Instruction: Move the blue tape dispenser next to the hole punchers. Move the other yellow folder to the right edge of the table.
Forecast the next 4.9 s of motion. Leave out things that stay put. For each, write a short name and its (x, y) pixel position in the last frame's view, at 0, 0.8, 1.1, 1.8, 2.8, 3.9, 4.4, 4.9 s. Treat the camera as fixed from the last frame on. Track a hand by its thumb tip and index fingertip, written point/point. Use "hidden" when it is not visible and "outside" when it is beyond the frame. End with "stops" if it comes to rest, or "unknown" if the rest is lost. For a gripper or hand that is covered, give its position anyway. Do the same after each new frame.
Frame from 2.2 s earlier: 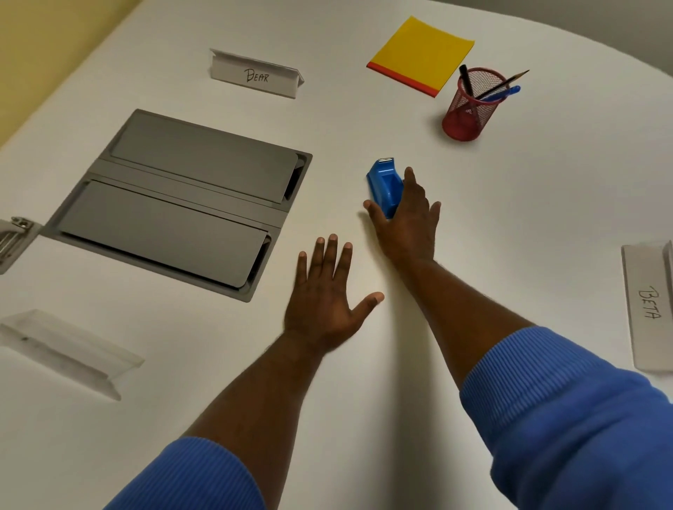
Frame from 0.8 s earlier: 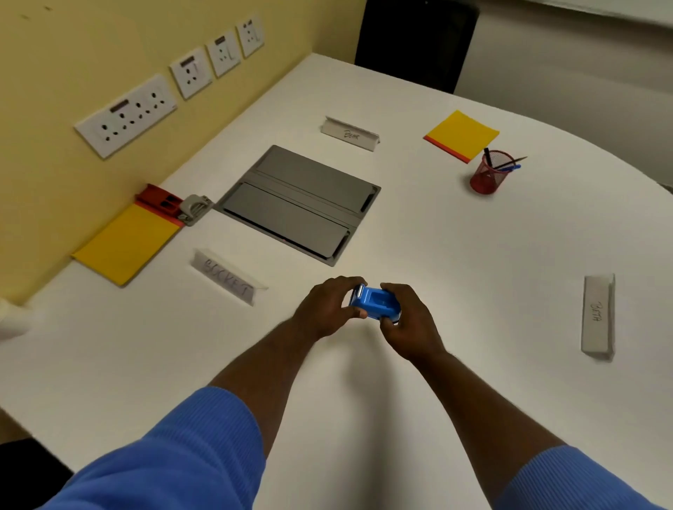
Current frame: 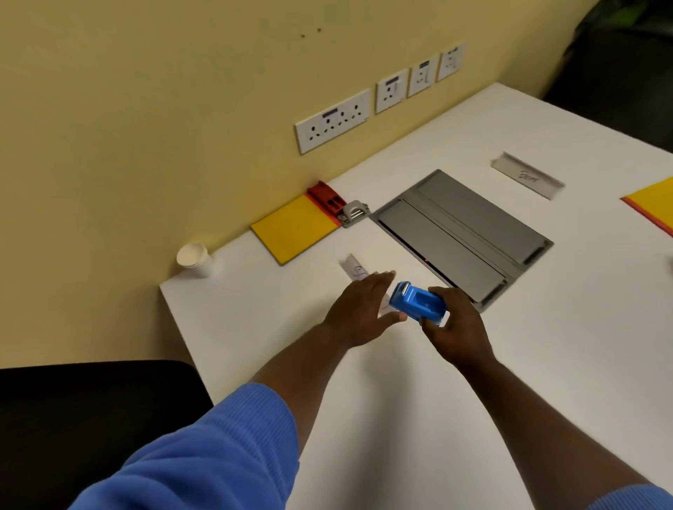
blue tape dispenser: (419, 303) (382, 225) (376, 198) (343, 182) (347, 191) stops
left hand: (398, 310)/(384, 269) (336, 272)/(324, 250) (337, 266)/(325, 245) (337, 265)/(325, 246) (336, 269)/(323, 247) (438, 507)/(402, 414) outside outside
right hand: (421, 320)/(428, 293) (382, 234)/(393, 214) (378, 207)/(389, 190) (342, 189)/(354, 177) (355, 228)/(370, 208) outside/(529, 454) outside outside

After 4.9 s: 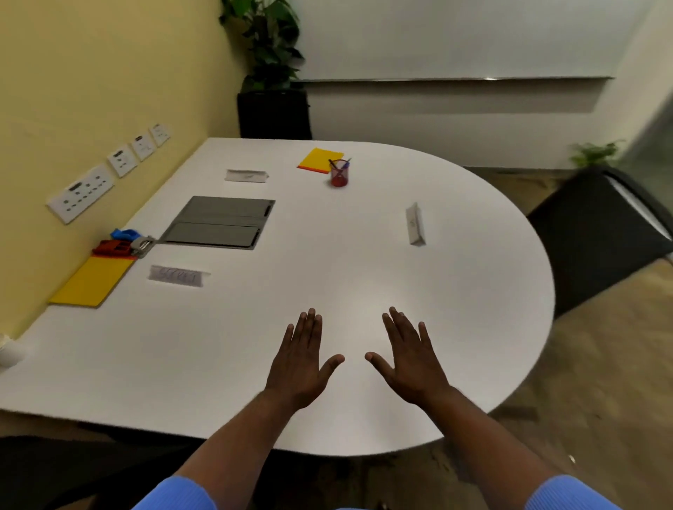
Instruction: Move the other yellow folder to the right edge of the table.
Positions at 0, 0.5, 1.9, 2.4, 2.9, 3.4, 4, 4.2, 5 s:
left hand: (338, 355)/(315, 315) (367, 399)/(358, 346) outside outside outside outside (621, 142)/(592, 138) (587, 128)/(562, 126) (462, 107)/(444, 108)
right hand: (372, 353)/(388, 314) (421, 414)/(460, 381) outside outside outside outside (625, 141)/(612, 132) (589, 130)/(574, 122) (464, 102)/(451, 96)

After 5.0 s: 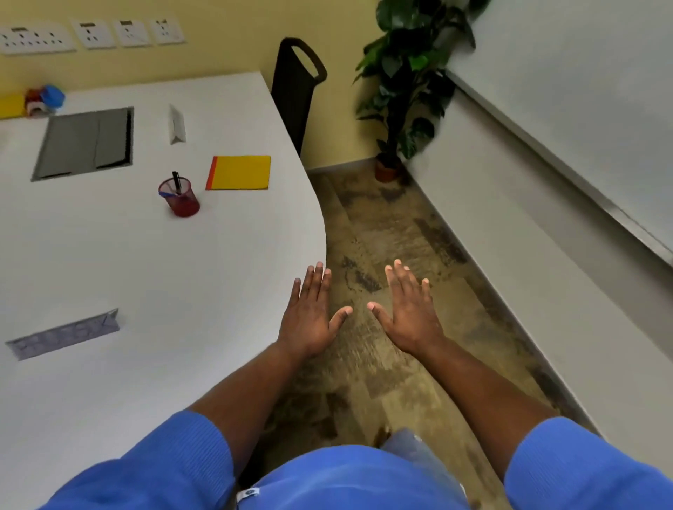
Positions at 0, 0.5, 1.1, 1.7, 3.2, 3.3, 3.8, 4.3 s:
yellow folder with red spine: (239, 172) (239, 172) (239, 172) (239, 172) (243, 169) (243, 167) (237, 142) (229, 92)
left hand: (347, 303)/(325, 269) (346, 210)/(316, 194) (310, 160)/(281, 158) (271, 142)/(243, 147) (232, 184)/(235, 189) (234, 184)/(235, 183) (230, 160)/(226, 151) (233, 104)/(218, 105)
right hand: (374, 302)/(391, 267) (359, 200)/(357, 176) (315, 145)/(305, 127) (271, 127)/(253, 117) (244, 156)/(225, 148) (244, 156)/(225, 147) (237, 127)/(223, 128) (227, 76)/(217, 75)

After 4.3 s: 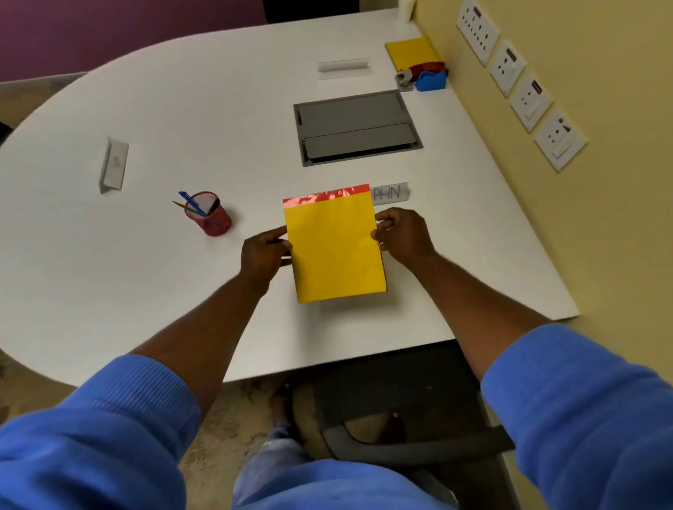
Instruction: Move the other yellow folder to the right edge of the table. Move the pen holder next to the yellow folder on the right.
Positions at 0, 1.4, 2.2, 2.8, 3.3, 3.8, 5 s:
yellow folder with red spine: (334, 243) (452, 213) (458, 155) (451, 141) stops
left hand: (289, 250)/(289, 230) (416, 231)/(412, 216) (434, 174)/(427, 156) (444, 155)/(427, 137) (452, 158)/(438, 143) (455, 159)/(440, 143) (427, 245)/(391, 211)
right hand: (378, 237)/(381, 222) (507, 194)/(498, 185) (483, 153)/(485, 141) (461, 141)/(469, 132) (458, 145)/(468, 134) (460, 145)/(470, 135) (441, 243)/(457, 204)

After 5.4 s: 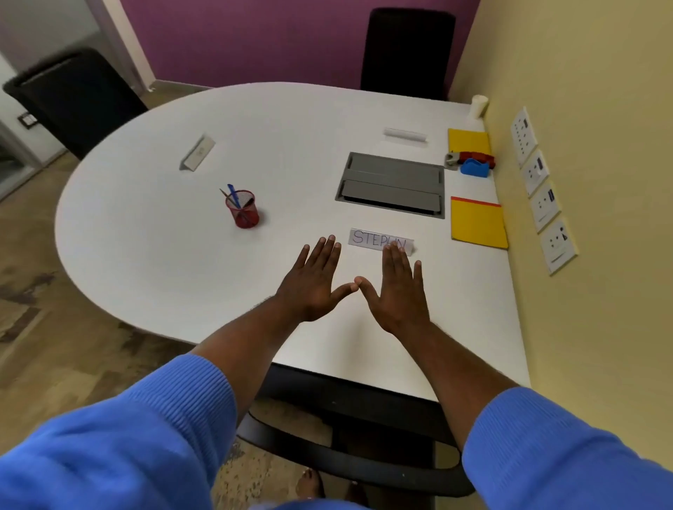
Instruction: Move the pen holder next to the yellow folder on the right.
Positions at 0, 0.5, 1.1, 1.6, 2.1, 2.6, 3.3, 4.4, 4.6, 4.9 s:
red mesh pen holder with pens: (243, 208) (243, 208) (243, 208) (243, 208) (243, 208) (244, 207) (249, 202) (308, 222) (331, 219) (373, 210)
left hand: (353, 283)/(335, 242) (300, 272)/(283, 234) (213, 234)/(215, 204) (197, 220)/(189, 193) (213, 223)/(209, 192) (229, 216)/(232, 193) (239, 202)/(245, 190) (304, 227)/(307, 206) (324, 222)/(331, 203) (365, 212)/(372, 194)
right hand: (360, 278)/(387, 247) (306, 267)/(334, 236) (220, 237)/(261, 219) (214, 221)/(248, 207) (213, 202)/(251, 196) (222, 201)/(257, 193) (225, 196)/(258, 185) (287, 221)/(328, 203) (311, 219)/(352, 203) (351, 209)/(394, 198)

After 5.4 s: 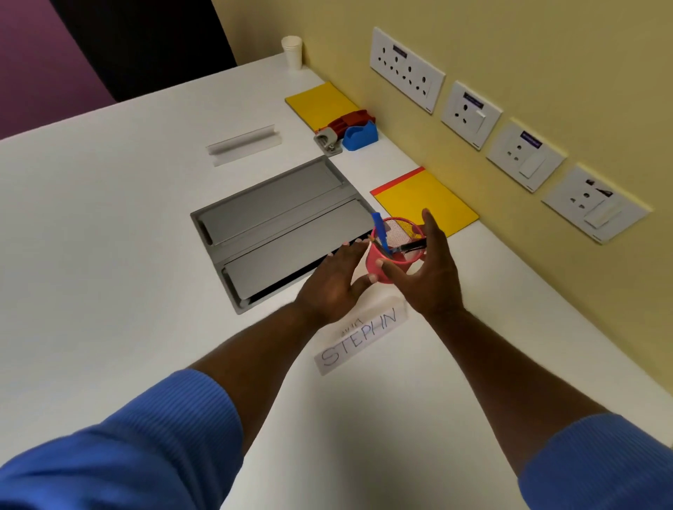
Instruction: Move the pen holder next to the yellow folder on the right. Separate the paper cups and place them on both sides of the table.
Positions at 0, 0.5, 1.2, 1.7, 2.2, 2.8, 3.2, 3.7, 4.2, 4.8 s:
red mesh pen holder with pens: (394, 250) (394, 198) (371, 166) stops
left hand: (377, 274)/(367, 240) (381, 269)/(368, 236) (377, 266)/(362, 234) (378, 266)/(362, 234) (382, 271)/(363, 232) (369, 288)/(342, 237) (343, 407)/(295, 325) outside outside unknown
right hand: (379, 261)/(425, 213) (381, 201)/(420, 172) (355, 168)/(394, 143) (351, 157)/(390, 135) (360, 196)/(395, 170) (361, 262)/(398, 218) (348, 395)/(383, 309) outside outside unknown

